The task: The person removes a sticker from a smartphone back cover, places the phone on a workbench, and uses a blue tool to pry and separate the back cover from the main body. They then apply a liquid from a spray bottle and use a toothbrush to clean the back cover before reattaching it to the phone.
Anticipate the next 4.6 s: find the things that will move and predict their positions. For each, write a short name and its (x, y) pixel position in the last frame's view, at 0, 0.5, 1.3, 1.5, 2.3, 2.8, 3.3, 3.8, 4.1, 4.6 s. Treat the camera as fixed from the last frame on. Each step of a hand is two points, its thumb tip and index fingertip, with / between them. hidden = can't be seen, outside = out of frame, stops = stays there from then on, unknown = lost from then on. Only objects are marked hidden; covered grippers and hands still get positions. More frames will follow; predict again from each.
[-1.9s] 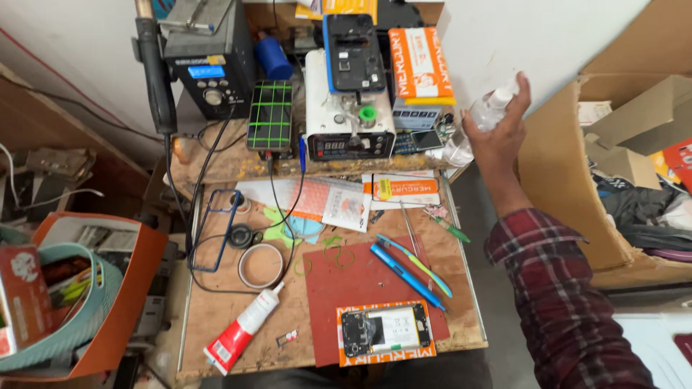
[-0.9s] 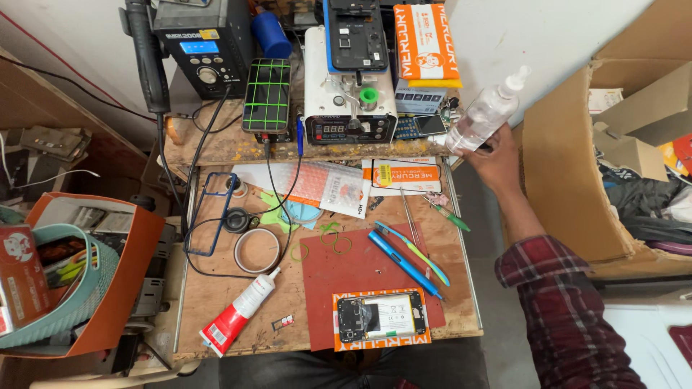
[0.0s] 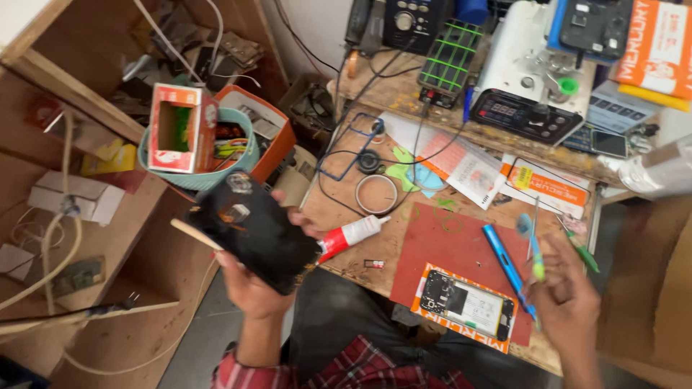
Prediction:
blue phone back cover with black inside: (254, 230) (308, 256) (332, 305) (311, 272) (341, 259) (347, 263) (349, 262) (350, 263) (351, 267) (353, 274)
blue and green toothbrush: (534, 251) (400, 287) (400, 290) (376, 340) (399, 299) (354, 293) (395, 324) (371, 290) (374, 294) (474, 345)
left hand: (219, 257)/(276, 199) (272, 309)/(347, 217) (314, 365)/(373, 249) (281, 321)/(338, 225) (295, 243)/(353, 233) (300, 247)/(359, 240) (303, 247)/(361, 242) (305, 248)/(363, 245) (303, 253)/(363, 246) (306, 251)/(369, 249)
right hand: (532, 283)/(539, 251) (407, 302)/(396, 279) (417, 312)/(400, 291) (395, 341)/(383, 323) (398, 305)/(402, 290) (378, 309)/(373, 285) (387, 325)/(381, 307) (382, 315)/(379, 291) (387, 314)/(385, 289) (453, 329)/(476, 306)

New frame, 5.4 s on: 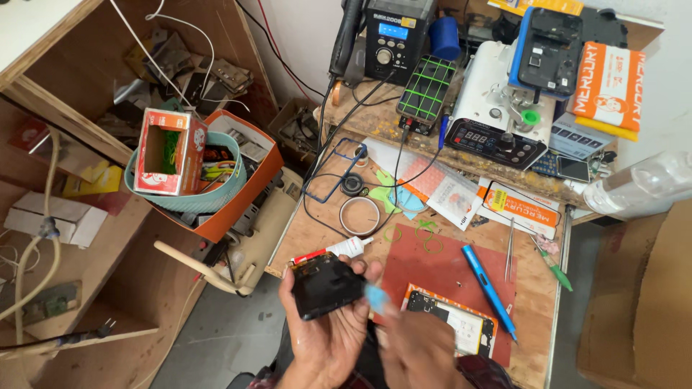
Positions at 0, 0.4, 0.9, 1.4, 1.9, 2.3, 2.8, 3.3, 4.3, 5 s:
blue phone back cover with black inside: (328, 285) (325, 287) (325, 288) (318, 284) (293, 292) (350, 312) (404, 323) outside (586, 383) (538, 371)
blue and green toothbrush: (382, 306) (363, 303) (399, 317) (359, 326) (510, 263) (504, 280) (511, 286) stops
left hand: (283, 270)/(345, 266) (281, 272)/(341, 266) (279, 270)/(337, 261) (271, 271)/(331, 261) (312, 300)/(308, 275) (356, 314)/(355, 298) (410, 335)/(405, 313) outside/(474, 344) (465, 381)/(483, 348) (450, 376)/(473, 350)
right hand: (390, 335)/(391, 313) (379, 323)/(377, 300) (396, 331)/(407, 315) (377, 350)/(379, 311) (510, 279)/(508, 250) (533, 292)/(531, 260) (517, 379)/(520, 351) outside outside/(583, 379) outside/(539, 363)

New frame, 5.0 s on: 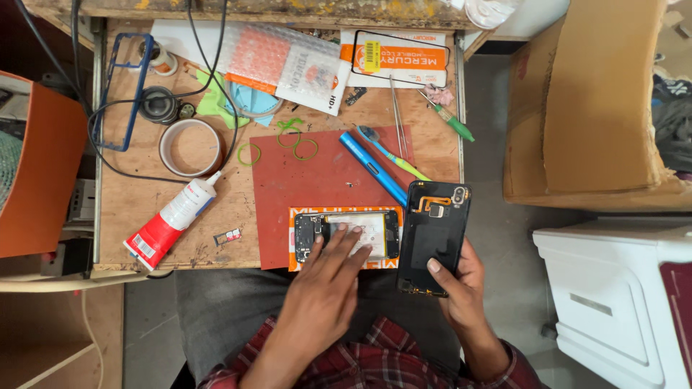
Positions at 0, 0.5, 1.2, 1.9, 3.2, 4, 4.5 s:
blue phone back cover with black inside: (435, 238) (377, 207) (347, 174) (342, 180) (335, 193) stops
left hand: (347, 287)/(360, 253) (297, 214)/(296, 183) (298, 196)/(296, 182) (288, 197)/(283, 182) (284, 201)/(281, 191) stops
right hand: (432, 262)/(435, 229) (404, 219)/(395, 191) (339, 206)/(334, 197) (319, 218)/(318, 211) (310, 226)/(307, 217) (319, 233)/(309, 213) (321, 240)/(311, 216)

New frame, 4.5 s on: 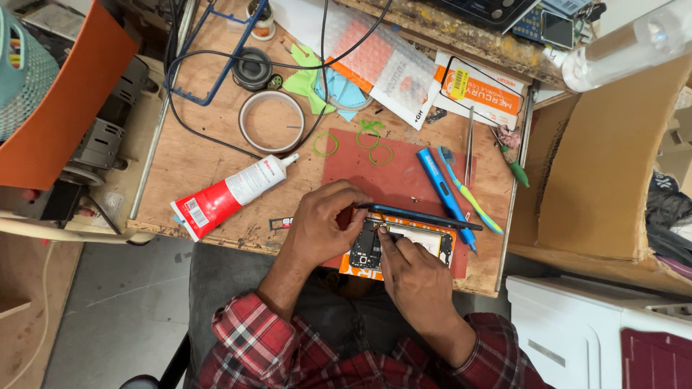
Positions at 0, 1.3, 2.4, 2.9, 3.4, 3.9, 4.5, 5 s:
blue phone back cover with black inside: (422, 216) (421, 227) (411, 217) (421, 213) (421, 204) (420, 205) (421, 205) (407, 216)
right hand: (382, 254)/(380, 228) (388, 263)/(385, 228) (439, 258)/(439, 252) (401, 241)/(388, 231) (406, 237)/(388, 227) (402, 240)/(386, 226) (401, 232)/(386, 222) (458, 228)/(451, 224)

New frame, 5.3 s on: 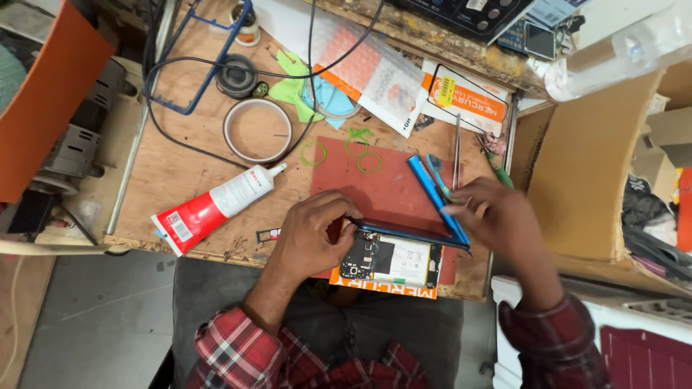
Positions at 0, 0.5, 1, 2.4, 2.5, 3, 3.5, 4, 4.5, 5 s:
blue phone back cover with black inside: (411, 234) (412, 235) (412, 231) (408, 223) (408, 223) (407, 221) (404, 222) (395, 219) (390, 216) (390, 216)
blue pen-shaped screwdriver: (438, 199) (507, 173) (488, 172) (459, 170) (458, 171) (461, 173) (464, 175) (472, 216) (450, 221) (445, 224)
left hand: (350, 227)/(353, 215) (350, 228)/(353, 215) (351, 225)/(354, 213) (363, 218)/(361, 209) (362, 218)/(361, 209) (363, 217)/(359, 209) (370, 228)/(371, 207) (365, 220)/(371, 206) stops
right hand: (450, 207)/(457, 194) (491, 183)/(554, 147) (476, 179)/(563, 144) (465, 162)/(535, 133) (465, 162)/(535, 134) (461, 169)/(545, 139) (475, 167)/(555, 138) (459, 218)/(562, 204) (430, 226)/(513, 206) (423, 229)/(505, 209)

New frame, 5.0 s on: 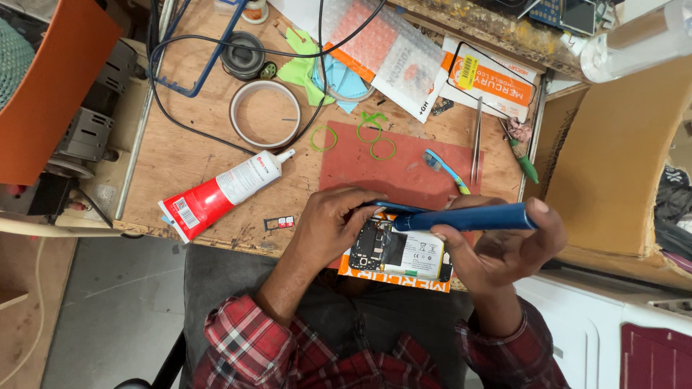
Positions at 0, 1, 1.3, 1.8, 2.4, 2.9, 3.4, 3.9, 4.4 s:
blue phone back cover with black inside: (402, 206) (403, 207) (403, 207) (427, 220) (407, 236) (399, 247) (394, 252) stops
blue pen-shaped screwdriver: (463, 218) (450, 234) (458, 231) (489, 187) (433, 203) stops
left hand: (378, 210)/(381, 196) (375, 209)/(381, 194) (376, 208)/(380, 194) (371, 211)/(382, 199) (349, 238)/(375, 228) (331, 249)/(360, 231) (357, 252)/(354, 217) (353, 245)/(358, 214) (359, 242)/(361, 213)
right hand: (438, 221)/(530, 203) (413, 246)/(491, 226) (433, 237)/(523, 215) (475, 187)/(473, 135) (427, 273)/(422, 222) (409, 288)/(397, 236) (398, 294)/(389, 248) (394, 290)/(386, 250) (395, 286)/(389, 249)

